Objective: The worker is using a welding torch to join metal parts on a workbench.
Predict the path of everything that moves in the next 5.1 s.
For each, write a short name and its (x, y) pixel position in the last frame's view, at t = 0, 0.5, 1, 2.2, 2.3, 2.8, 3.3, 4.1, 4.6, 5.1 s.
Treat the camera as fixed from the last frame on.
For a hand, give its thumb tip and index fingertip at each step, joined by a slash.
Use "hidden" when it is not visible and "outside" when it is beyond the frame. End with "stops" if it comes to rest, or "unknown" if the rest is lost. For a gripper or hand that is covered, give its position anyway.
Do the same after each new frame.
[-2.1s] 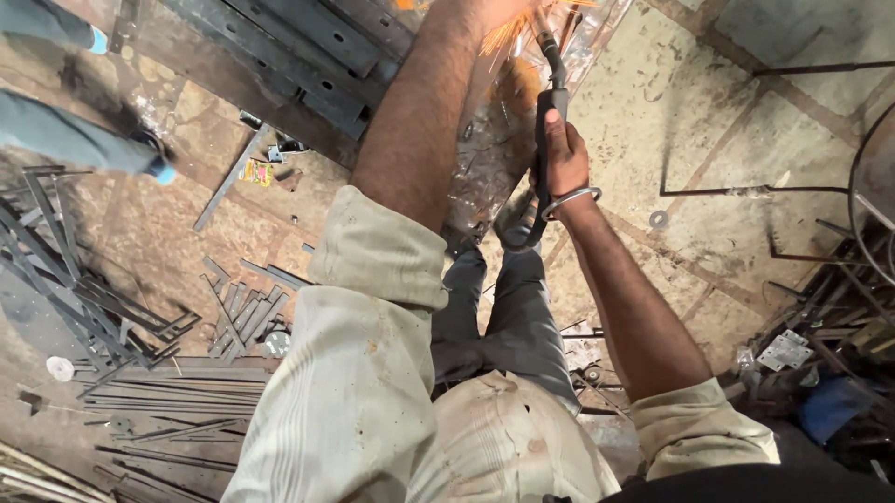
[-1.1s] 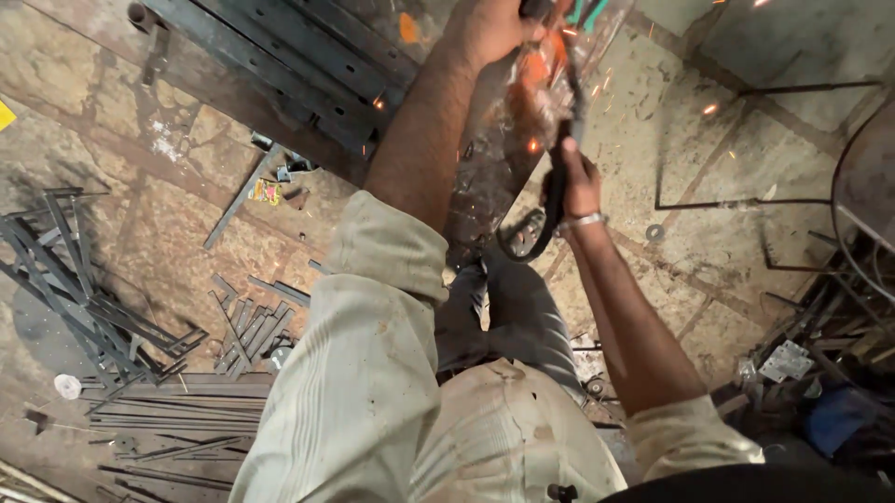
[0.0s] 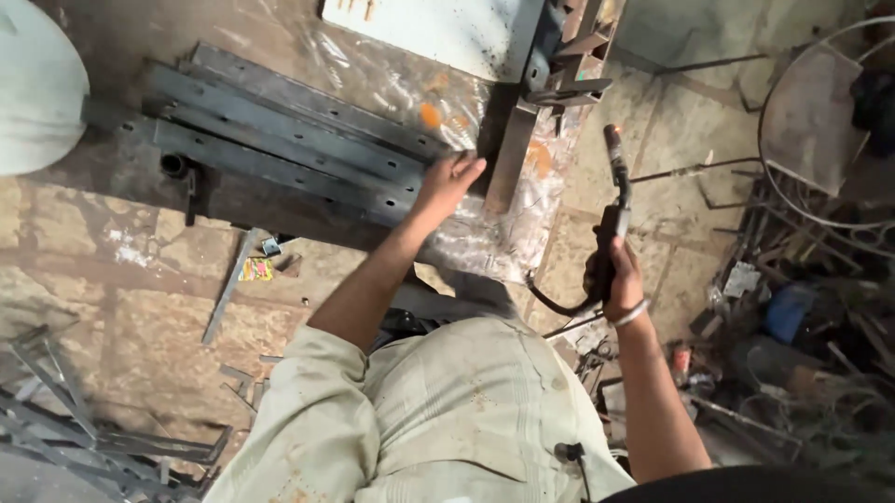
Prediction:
black welding torch: (611, 240) (558, 249) (554, 218) (507, 192) (506, 190) (504, 191) (505, 189) (503, 187) stops
left hand: (483, 164)/(473, 152) (489, 161)/(493, 179) (481, 162)/(488, 177) (505, 166)/(508, 187) (505, 166)/(506, 186) (504, 165)/(509, 191) (509, 162)/(508, 188) (500, 164)/(502, 181) stops
right hand: (616, 238)/(596, 232) (568, 270)/(555, 244) (552, 222)/(548, 217) (497, 205)/(515, 202) (497, 204)/(514, 201) (493, 205)/(510, 205) (494, 202)/(509, 203) (493, 199)/(505, 196) (486, 193)/(503, 194) (486, 194)/(497, 194)

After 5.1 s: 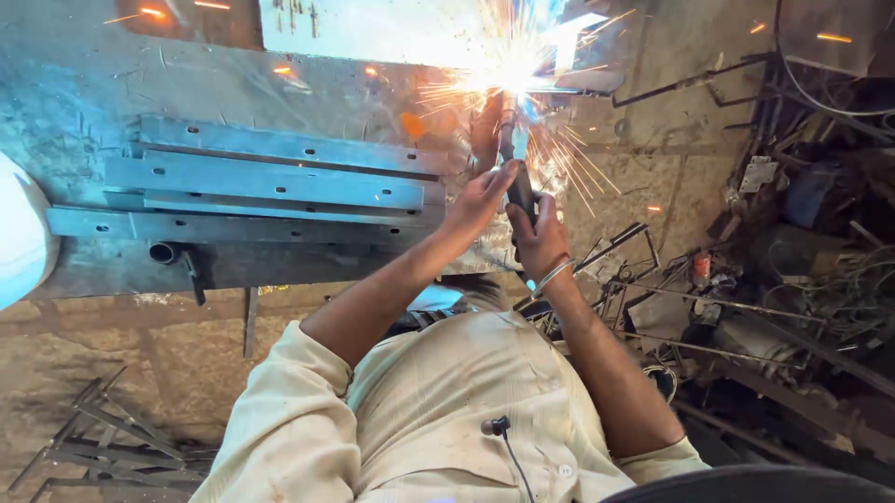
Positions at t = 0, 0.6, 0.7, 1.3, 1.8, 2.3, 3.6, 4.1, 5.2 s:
black welding torch: (520, 189) (523, 191) (520, 190) (513, 183) (505, 167) (488, 130) (447, 171) (448, 163) (463, 124)
left hand: (510, 169)/(520, 184) (515, 169)/(509, 184) (512, 169)/(505, 185) (503, 164)/(497, 165) (498, 146)/(487, 148) (484, 111)/(466, 112) (437, 160)/(419, 157) (434, 154)/(429, 155) (437, 123)/(398, 122)
right hand: (508, 206)/(524, 198) (513, 206)/(527, 195) (511, 207)/(525, 195) (504, 199)/(516, 196) (496, 183)/(507, 171) (481, 152)/(492, 139) (445, 195)/(453, 172) (444, 186)/(456, 163) (462, 138)/(469, 134)

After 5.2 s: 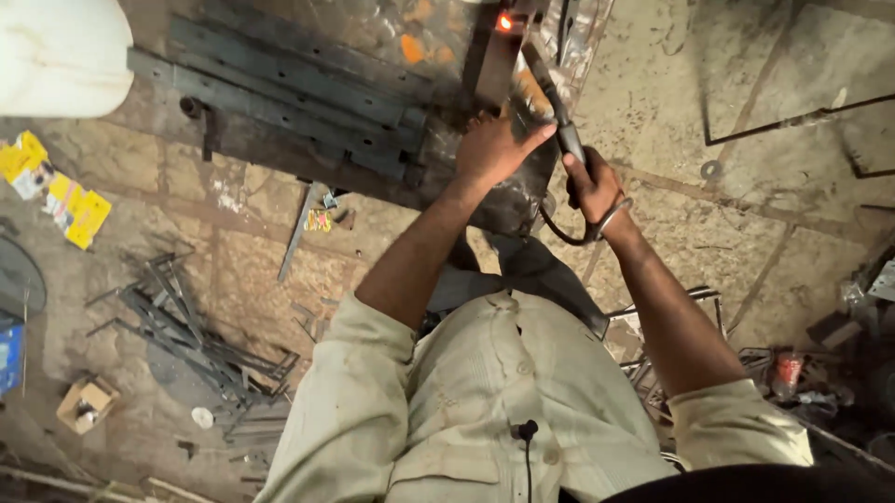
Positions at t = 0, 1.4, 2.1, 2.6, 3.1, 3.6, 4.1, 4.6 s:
black welding torch: (571, 145) (553, 130) (557, 130) (555, 127) (552, 125) (558, 123) (588, 128) (650, 130)
left hand: (552, 133)/(513, 120) (543, 124)/(502, 142) (547, 125)/(503, 142) (546, 124)/(501, 149) (543, 120)/(498, 130) (545, 120)/(504, 140) (545, 143)/(501, 154) (565, 161)/(524, 175)
right hand: (567, 154)/(568, 158) (546, 139)/(556, 152) (549, 137)/(560, 150) (548, 133)/(559, 146) (547, 133)/(558, 145) (550, 132)/(562, 144) (583, 132)/(587, 146) (652, 139)/(655, 147)

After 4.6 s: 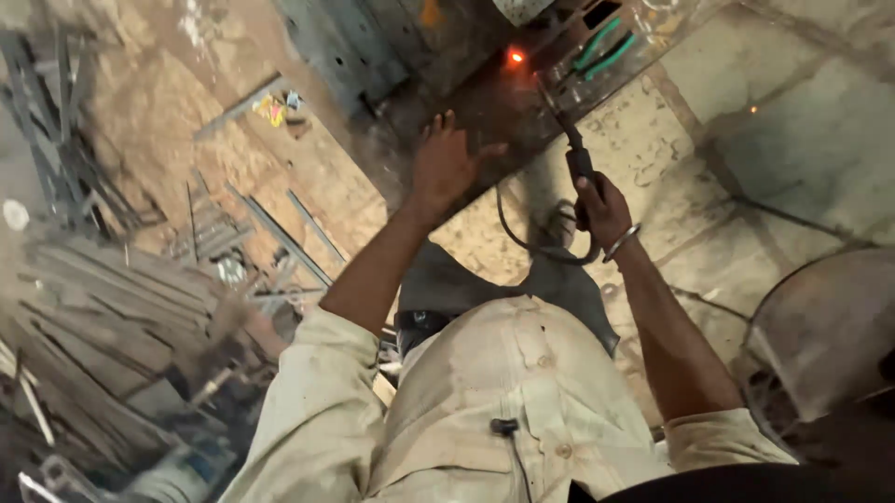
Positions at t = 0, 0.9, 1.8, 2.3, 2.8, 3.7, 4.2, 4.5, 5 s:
black welding torch: (580, 168) (603, 148) (602, 147) (603, 146) (604, 146) (608, 144) (608, 142) (610, 141) (617, 121)
left hand: (507, 159)/(464, 153) (593, 154)/(556, 151) (595, 154)/(574, 159) (596, 155)/(580, 158) (598, 154)/(579, 157) (597, 152)/(570, 172) (596, 150)/(576, 164) (604, 148)/(586, 145) (608, 146)/(576, 177)
right hand: (580, 176)/(576, 184) (602, 154)/(601, 169) (602, 157)/(601, 172) (604, 156)/(605, 172) (606, 155)/(605, 171) (609, 151)/(611, 169) (609, 150)/(610, 168) (612, 146)/(616, 164) (628, 128)/(629, 143)

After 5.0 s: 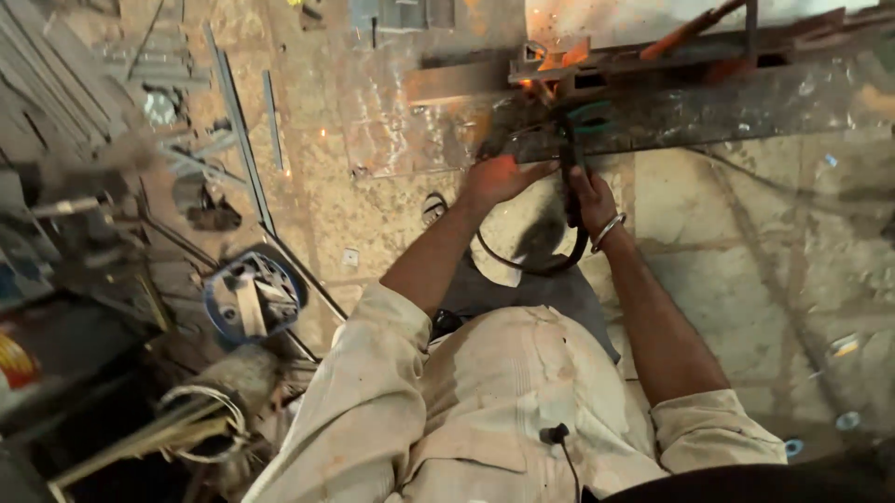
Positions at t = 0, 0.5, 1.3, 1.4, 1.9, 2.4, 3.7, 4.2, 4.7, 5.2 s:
black welding torch: (571, 156) (568, 113) (564, 101) (563, 99) (567, 97) (574, 105) (572, 114) (825, 129) outside outside
left hand: (553, 169)/(513, 187) (551, 117)/(517, 127) (551, 104)/(529, 119) (552, 102)/(529, 117) (554, 102)/(536, 115) (559, 110)/(536, 111) (550, 119)/(538, 120) (534, 147)/(529, 142) (554, 144)/(551, 142) (578, 116)/(569, 122)
right hand: (575, 166)/(569, 182) (574, 124)/(572, 141) (564, 111)/(568, 122) (563, 111)/(567, 120) (569, 108)/(572, 119) (575, 118)/(580, 127) (583, 128)/(582, 133) (846, 151)/(851, 124) outside outside

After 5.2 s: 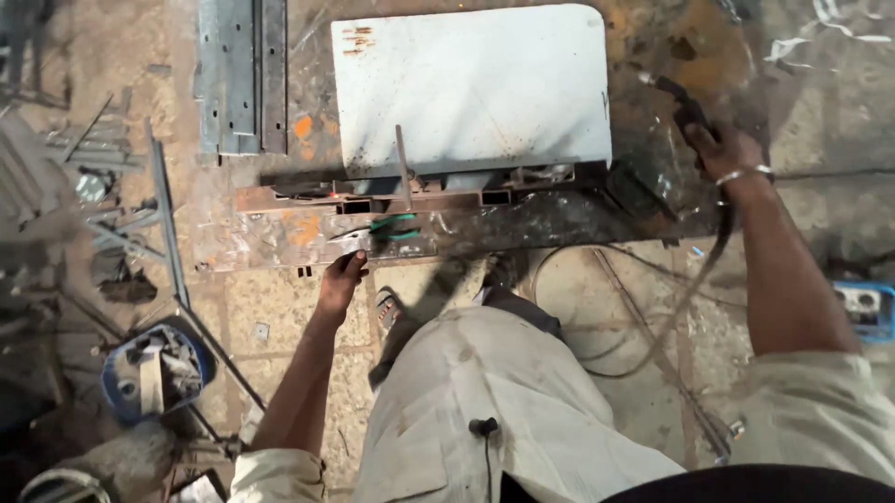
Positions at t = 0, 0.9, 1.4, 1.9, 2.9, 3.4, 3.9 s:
black welding torch: (695, 122) (650, 87) (657, 108) stops
rusty clamp lever rod: (403, 165) (403, 165) (396, 104) (430, 132) (451, 150) stops
left hand: (360, 254)/(364, 256) (300, 156)/(272, 136) (346, 157)/(330, 147) (344, 149)/(331, 142) (352, 161)/(339, 151) (345, 173)/(314, 140) (332, 169)/(308, 151)
right hand: (691, 126)/(703, 139) (649, 88)/(684, 74) (397, 118)/(414, 89) (428, 154)/(417, 154) (441, 199)/(461, 176) (475, 237)/(487, 221) (560, 160)/(592, 143)

